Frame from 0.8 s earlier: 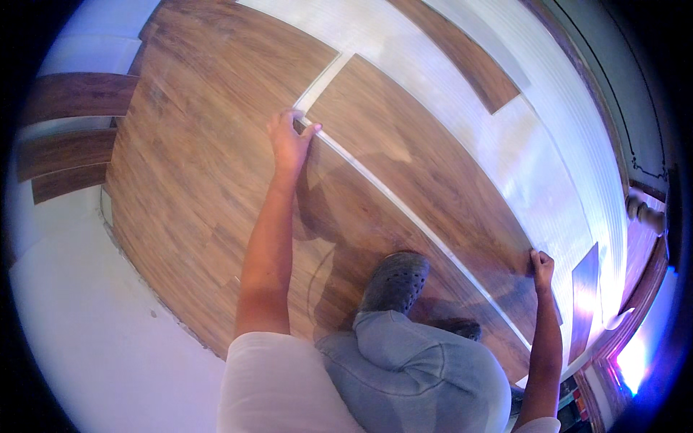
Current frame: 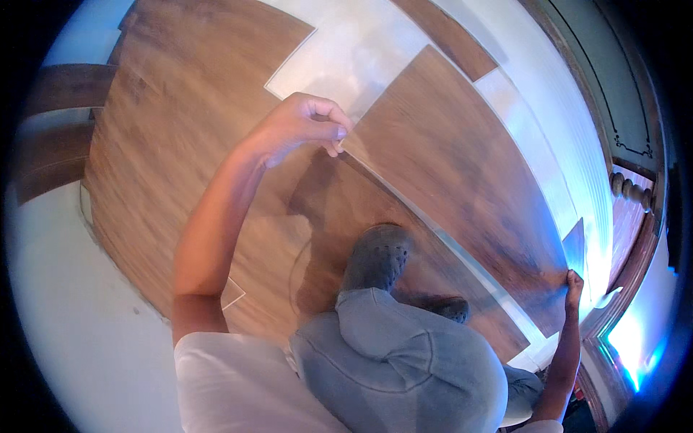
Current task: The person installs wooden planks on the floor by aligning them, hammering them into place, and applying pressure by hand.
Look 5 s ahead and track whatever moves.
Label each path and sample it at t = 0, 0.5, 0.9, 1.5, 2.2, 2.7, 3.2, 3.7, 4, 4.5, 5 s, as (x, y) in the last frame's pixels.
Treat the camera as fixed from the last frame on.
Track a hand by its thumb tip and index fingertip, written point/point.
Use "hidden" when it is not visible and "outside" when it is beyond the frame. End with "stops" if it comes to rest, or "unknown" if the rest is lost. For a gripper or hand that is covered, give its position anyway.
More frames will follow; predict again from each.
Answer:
long brown wood-grain floor plank: (476, 189) (479, 195) (476, 196) (469, 199) (465, 205) (462, 205) (462, 206) (462, 200) (441, 181) (427, 164) (426, 168)
left hand: (345, 132)/(347, 133) (349, 163)/(358, 156) (348, 170)/(358, 162) (342, 172)/(347, 167) (341, 172)/(343, 167) (340, 169)/(342, 163) (336, 175)/(342, 164) (338, 162)/(344, 132) (355, 161)/(353, 151) (330, 117)/(337, 123) (325, 118)/(332, 120)
right hand: (571, 270)/(571, 282) (566, 273)/(566, 285) (564, 273)/(564, 285) (563, 274)/(564, 286) (561, 277)/(561, 288) (560, 277)/(560, 287) (560, 276)/(557, 287) (558, 273)/(555, 285) (547, 255)/(545, 271) (530, 232)/(530, 252) (525, 231)/(527, 253)

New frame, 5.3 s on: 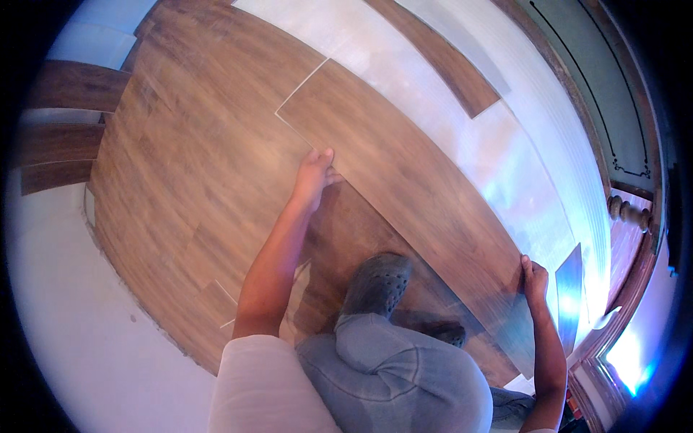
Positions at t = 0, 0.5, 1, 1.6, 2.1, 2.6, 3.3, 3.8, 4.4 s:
long brown wood-grain floor plank: (428, 197) (426, 196) (426, 196) (424, 200) (420, 201) (435, 220) (454, 231) (474, 258) (484, 268)
left hand: (329, 148)/(337, 151) (328, 149)/(334, 151) (327, 146)/(332, 154) (325, 150)/(310, 164) (321, 145)/(303, 159) (318, 146)/(303, 138) (419, 187)/(448, 165) (410, 184)/(440, 160) (411, 186)/(440, 165)
right hand: (524, 256)/(526, 276) (526, 256)/(529, 276) (526, 254)/(530, 277) (511, 247)/(515, 266) (496, 249)/(502, 249) (485, 264)/(500, 250) (480, 261)/(494, 246) (517, 312)/(528, 298) (523, 315)/(533, 307)

